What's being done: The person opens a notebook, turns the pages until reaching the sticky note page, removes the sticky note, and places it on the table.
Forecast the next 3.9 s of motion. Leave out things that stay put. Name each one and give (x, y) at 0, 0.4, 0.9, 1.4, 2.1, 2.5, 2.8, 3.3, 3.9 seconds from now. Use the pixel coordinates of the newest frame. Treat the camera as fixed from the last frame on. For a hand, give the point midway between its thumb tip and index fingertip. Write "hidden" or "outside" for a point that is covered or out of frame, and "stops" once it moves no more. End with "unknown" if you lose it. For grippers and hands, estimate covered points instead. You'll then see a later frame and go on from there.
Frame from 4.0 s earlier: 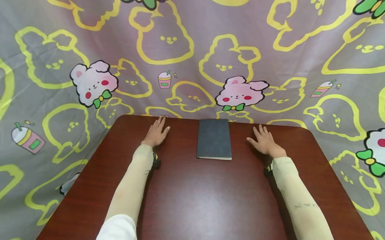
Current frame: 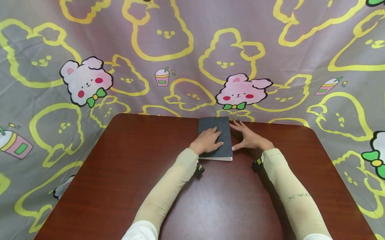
dark blue notebook with white pages: (215, 139) (215, 137) (215, 137) (213, 137) (212, 139) (207, 137) (202, 138) stops
left hand: (222, 137) (225, 134) (225, 125) (220, 121) (201, 117) (188, 117) (176, 121) (175, 134) (187, 138)
right hand: (230, 136) (229, 133) (224, 127) (219, 126) (223, 139) (224, 141) unknown

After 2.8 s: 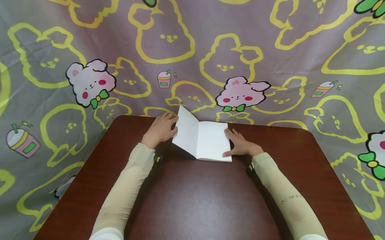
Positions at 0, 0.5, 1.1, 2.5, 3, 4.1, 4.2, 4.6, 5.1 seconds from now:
left hand: (177, 122) (176, 135) (187, 139) (193, 141) (194, 141) (208, 156) stops

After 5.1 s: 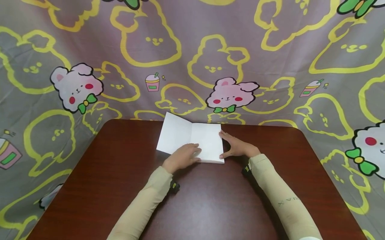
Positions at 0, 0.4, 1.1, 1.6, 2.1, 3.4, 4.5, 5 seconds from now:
left hand: (200, 155) (199, 155) (195, 156) (190, 157) (188, 153) (171, 145) (157, 156) (157, 158)

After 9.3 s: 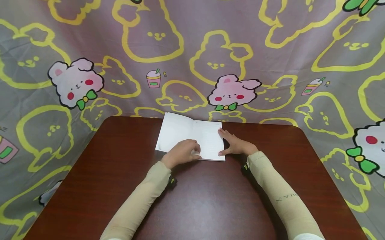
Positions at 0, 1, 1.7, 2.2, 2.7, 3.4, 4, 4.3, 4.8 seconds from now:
left hand: (199, 156) (197, 156) (193, 153) (189, 152) (185, 146) (181, 135) (169, 139) (163, 142) (158, 148)

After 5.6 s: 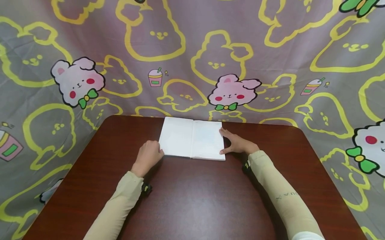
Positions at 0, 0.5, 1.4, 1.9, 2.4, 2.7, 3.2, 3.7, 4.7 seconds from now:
left hand: (157, 153) (159, 155) (188, 139) (192, 134) (191, 134) (190, 135) (190, 135) (189, 136) (187, 141)

